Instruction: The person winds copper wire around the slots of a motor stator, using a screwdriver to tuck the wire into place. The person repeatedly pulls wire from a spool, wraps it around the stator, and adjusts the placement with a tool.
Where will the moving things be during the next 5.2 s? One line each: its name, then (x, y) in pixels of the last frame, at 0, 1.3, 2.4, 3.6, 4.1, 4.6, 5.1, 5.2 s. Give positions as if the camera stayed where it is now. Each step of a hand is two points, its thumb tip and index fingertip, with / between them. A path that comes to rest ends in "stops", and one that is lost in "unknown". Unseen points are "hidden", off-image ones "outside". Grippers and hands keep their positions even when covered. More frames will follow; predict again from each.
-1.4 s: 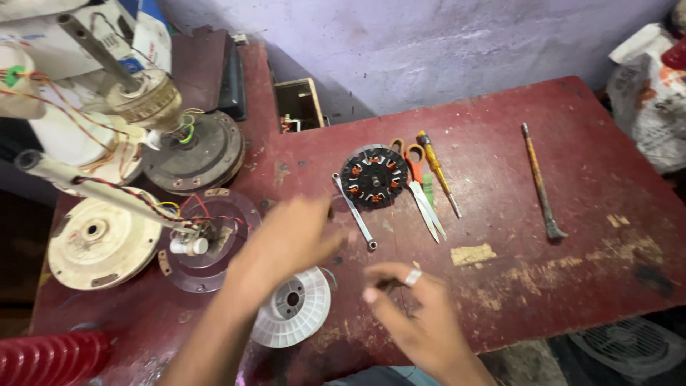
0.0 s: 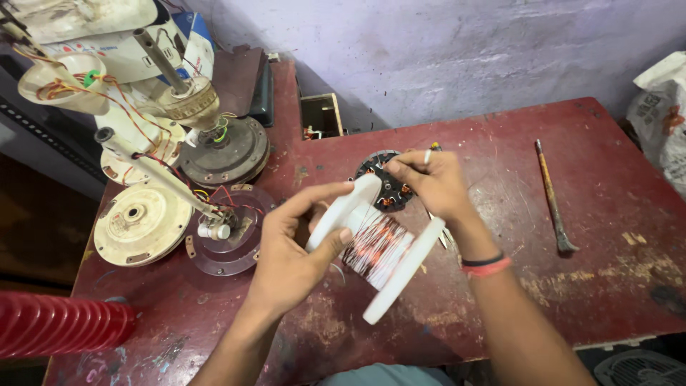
white plastic wire spool: (375, 247) (312, 201) (332, 161) (279, 288) (298, 304) stops
strand of copper wire: hidden (375, 205) hidden (371, 191) (378, 190) hidden hidden hidden
left hand: (348, 235)/(346, 191) (301, 206)/(285, 189) (329, 158)/(332, 141) (324, 298)/(326, 277) (363, 168)/(361, 149) (381, 178)/(377, 153) (380, 180)/(379, 165) (380, 182)/(380, 166)
right hand: (386, 173)/(384, 171) (345, 252)/(341, 243) (386, 139)/(387, 137) (389, 145)/(391, 143) (394, 153)/(398, 150) (388, 147)/(391, 146) (381, 161)/(384, 161) (381, 177)/(383, 174)

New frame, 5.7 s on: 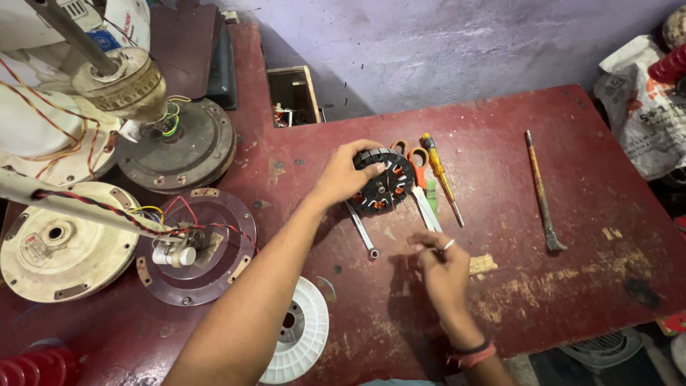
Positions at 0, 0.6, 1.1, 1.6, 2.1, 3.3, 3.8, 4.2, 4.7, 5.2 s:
strand of copper wire: (394, 210) (389, 197) (385, 186) (391, 253) (398, 244) (393, 207) hidden hidden hidden (383, 222)
right hand: (418, 243)/(413, 233) (395, 174)/(387, 173) (392, 198)/(383, 200) (404, 309)/(392, 312) (413, 221)/(395, 222) (399, 217)/(388, 219) (400, 169)/(392, 165) (397, 150)/(388, 148) (397, 141)/(388, 142) (389, 129)/(384, 125)

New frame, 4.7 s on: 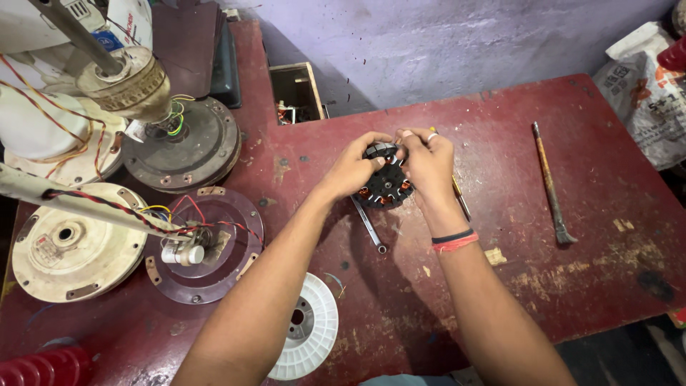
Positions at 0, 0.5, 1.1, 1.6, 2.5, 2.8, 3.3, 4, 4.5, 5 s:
yellow screwdriver: (453, 182) (453, 182) (453, 182) (453, 182) (453, 182) (453, 182) (453, 182) (451, 165) (498, 90) (465, 99)
strand of copper wire: hidden (394, 216) (419, 219) (404, 234) (396, 209) (398, 245) (404, 240) stops
right hand: (405, 133)/(396, 134) (397, 120)/(392, 116) (415, 179)/(410, 178) (416, 269)/(407, 269) (405, 224)/(401, 227) (406, 303)/(398, 303) (441, 218)/(442, 212) (447, 200)/(461, 187) (447, 137)/(449, 129) (402, 142)/(407, 136)

